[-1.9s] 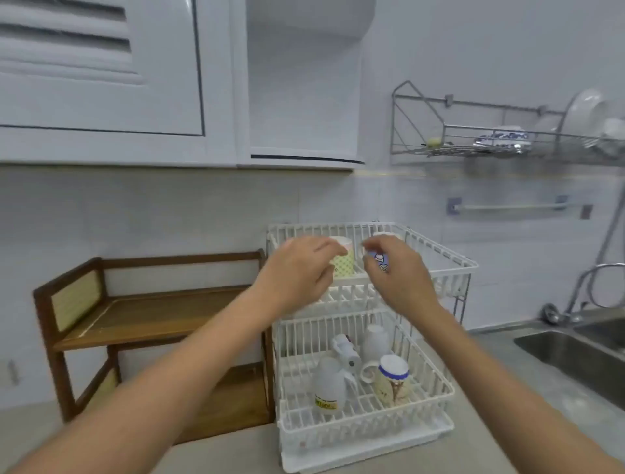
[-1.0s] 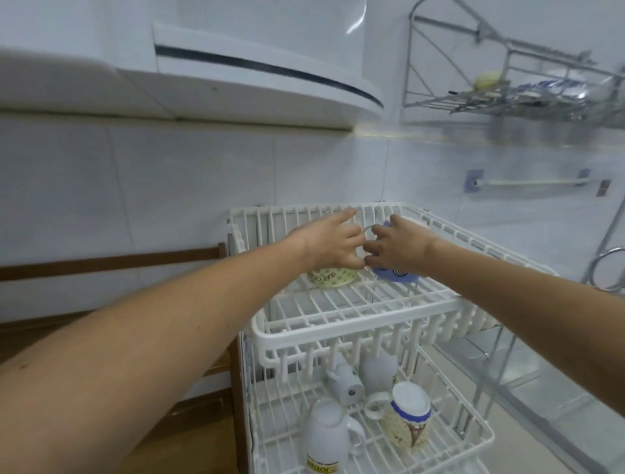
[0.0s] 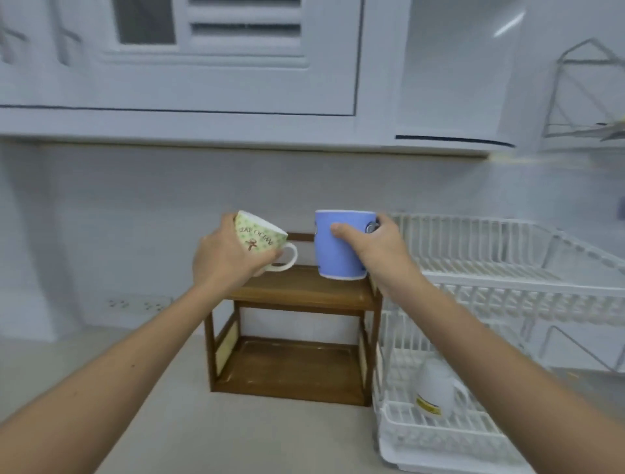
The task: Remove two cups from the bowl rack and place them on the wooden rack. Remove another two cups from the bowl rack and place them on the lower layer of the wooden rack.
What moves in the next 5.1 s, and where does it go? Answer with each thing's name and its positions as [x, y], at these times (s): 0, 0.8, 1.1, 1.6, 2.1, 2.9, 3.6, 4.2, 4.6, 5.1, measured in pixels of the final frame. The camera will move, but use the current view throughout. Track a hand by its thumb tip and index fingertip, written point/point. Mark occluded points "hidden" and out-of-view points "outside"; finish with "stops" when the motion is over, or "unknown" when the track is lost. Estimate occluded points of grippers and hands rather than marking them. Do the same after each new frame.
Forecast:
green checkered anchor mug: [258, 240] [247, 255] [250, 261] stops
blue cartoon face mug: [344, 244] [296, 263] stops
white Jotun mug: [435, 386] [435, 386] [435, 386] [435, 386] [435, 386] [435, 386] [433, 370] [437, 427] [284, 423] [244, 358]
cream Eiffel Tower mug: [513, 402] [513, 402] [513, 402] [513, 402] [513, 402] [512, 394] [515, 404] [520, 442] [369, 436] [298, 360]
left hand: [283, 248]/[239, 219] [263, 257]/[228, 244] [265, 262]/[235, 251] [260, 268]/[236, 255] [295, 339]/[301, 325] [424, 398]/[454, 402] [421, 381]/[468, 393] [426, 471]/[418, 388] [299, 449]/[268, 388] [256, 367]/[226, 344]
right hand: [329, 227]/[350, 220] [281, 258]/[305, 244] [283, 263]/[309, 246] [286, 266]/[308, 251] [333, 358]/[339, 336] [522, 422]/[499, 401] [539, 406]/[503, 376] outside/[525, 430] [353, 468]/[370, 415] [280, 375]/[310, 348]

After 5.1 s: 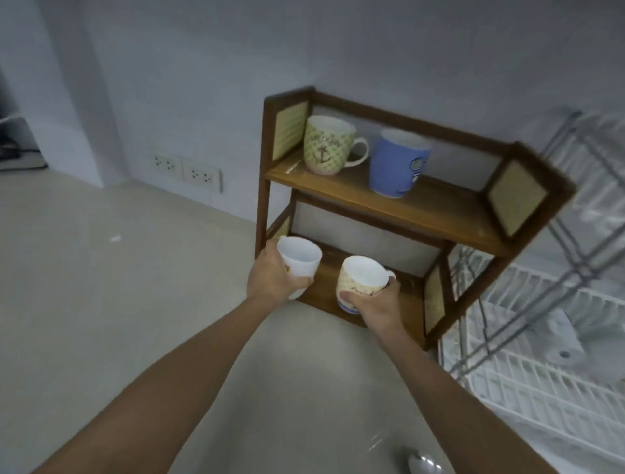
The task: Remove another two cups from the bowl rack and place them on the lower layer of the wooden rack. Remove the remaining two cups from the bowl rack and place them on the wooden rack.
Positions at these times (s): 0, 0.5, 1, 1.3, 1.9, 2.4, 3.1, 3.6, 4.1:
white Jotun mug: [298, 262] [306, 251] [304, 251] stops
cream Eiffel Tower mug: [361, 282] [349, 270] stops
small white mug with red and blue logo: [557, 337] [557, 337] [557, 337] [557, 337] [557, 337] [559, 337] [553, 328] [570, 407] [380, 312]
white Jotun mug: [607, 356] [607, 356] [607, 356] [607, 356] [607, 356] [609, 350] [612, 371] outside [521, 308]
left hand: [313, 279]/[280, 241] [318, 265]/[288, 235] [303, 271]/[280, 235] [345, 335]/[345, 309] [612, 441]/[621, 417] [592, 327]/[535, 302] [593, 336]/[541, 311] outside/[574, 367] [411, 333]/[366, 269]
right hand: [338, 295]/[379, 272] [329, 276]/[370, 264] [333, 284]/[364, 269] [388, 328]/[390, 309] outside outside outside outside [498, 342]/[557, 285]

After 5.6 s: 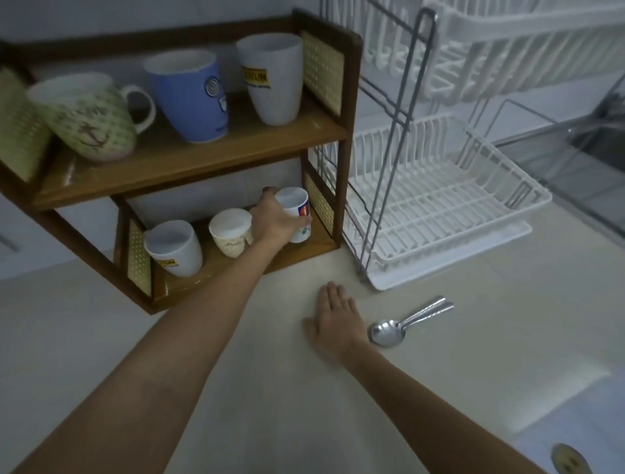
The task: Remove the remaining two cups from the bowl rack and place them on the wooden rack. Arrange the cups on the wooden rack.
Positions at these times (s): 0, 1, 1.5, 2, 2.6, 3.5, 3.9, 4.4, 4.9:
green checkered anchor mug: [88, 117] [88, 117] [88, 117] [104, 130] [89, 128] [59, 102] [59, 102] [81, 122] [87, 123]
blue cartoon face mug: [189, 96] [189, 96] [189, 96] [194, 105] [181, 105] [192, 105] [194, 102] [187, 94] [185, 99]
white Jotun mug: [271, 78] [271, 78] [271, 78] [271, 78] [271, 78] [283, 72] [282, 74] [281, 72] [277, 80]
left hand: [311, 216]/[280, 191] [289, 226]/[285, 208] [112, 75]/[108, 50] [111, 111]/[92, 55] [83, 131]/[96, 69] [210, 88]/[177, 50] [211, 86]/[175, 45] [111, 78]/[69, 37] [99, 111]/[73, 63]
right hand: [307, 313]/[327, 282] [298, 321]/[324, 284] [219, 129]/[215, 110] [205, 97]/[153, 59] [145, 97]/[184, 70] [263, 75]/[247, 45] [302, 77]/[247, 43] [215, 61]/[194, 11] [158, 96]/[146, 37]

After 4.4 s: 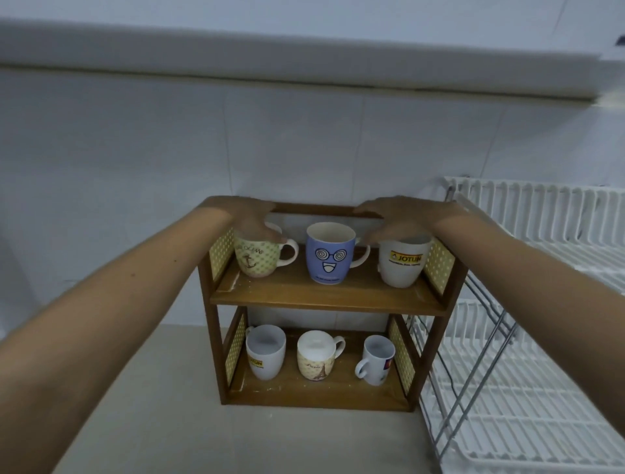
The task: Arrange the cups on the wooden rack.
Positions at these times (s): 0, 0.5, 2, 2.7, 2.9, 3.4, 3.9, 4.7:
left hand: [290, 236]/[274, 204] [271, 248]/[268, 216] [262, 363]/[275, 327] [283, 354]/[286, 327] [289, 354]/[271, 325] [279, 358]/[265, 330] [268, 366]/[284, 326] [268, 360]/[276, 321]
right hand: [358, 242]/[352, 207] [313, 253]/[317, 213] [325, 351]/[320, 344] [313, 368]/[307, 327] [313, 368]/[305, 327] [314, 368]/[307, 329] [316, 369]/[305, 331] [331, 372]/[306, 342]

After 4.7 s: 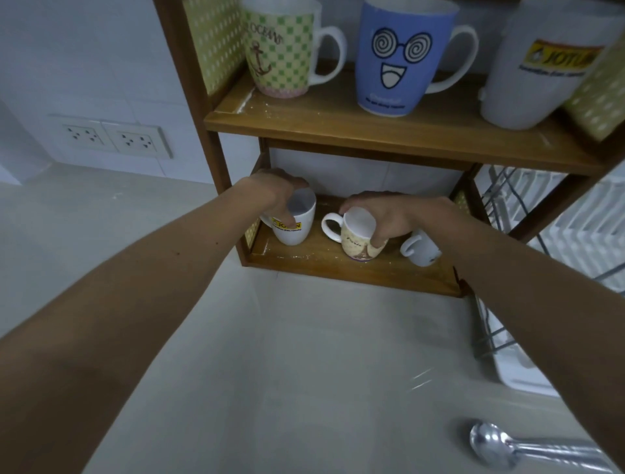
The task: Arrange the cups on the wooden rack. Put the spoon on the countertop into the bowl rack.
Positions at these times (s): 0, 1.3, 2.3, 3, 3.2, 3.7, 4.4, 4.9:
small white mug with red and blue logo: [424, 247] [435, 240] stops
metal spoon: [535, 454] [535, 454] [535, 454] [535, 454] [539, 467] [536, 473] [485, 442] [584, 441]
metal spoon: [535, 446] [535, 446] [535, 446] [540, 456] [555, 470] [561, 466] [560, 462] outside
left hand: [294, 225]/[306, 181] [368, 237]/[361, 198] outside outside/[524, 436] outside/[518, 433] outside/[514, 457] [484, 462]/[467, 447] [586, 472]/outside
right hand: [372, 246]/[343, 210] [416, 239]/[423, 212] [561, 457]/[544, 419] [556, 456]/[554, 453] [560, 459]/[563, 464] [558, 468]/[564, 467] [563, 470]/[560, 466] outside

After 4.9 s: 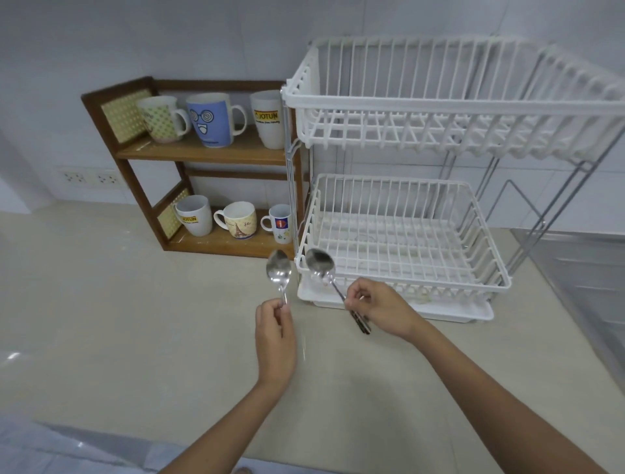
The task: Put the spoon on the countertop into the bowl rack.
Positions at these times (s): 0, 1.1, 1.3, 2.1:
metal spoon: [283, 290] [351, 247] stops
metal spoon: [338, 290] [377, 246] stops
left hand: [283, 306]/[289, 310] [352, 250]/[351, 250] [355, 248]/[353, 251] [349, 240]/[345, 246]
right hand: [345, 302]/[348, 303] [379, 253]/[383, 257] [379, 251]/[380, 255] [389, 251]/[390, 251]

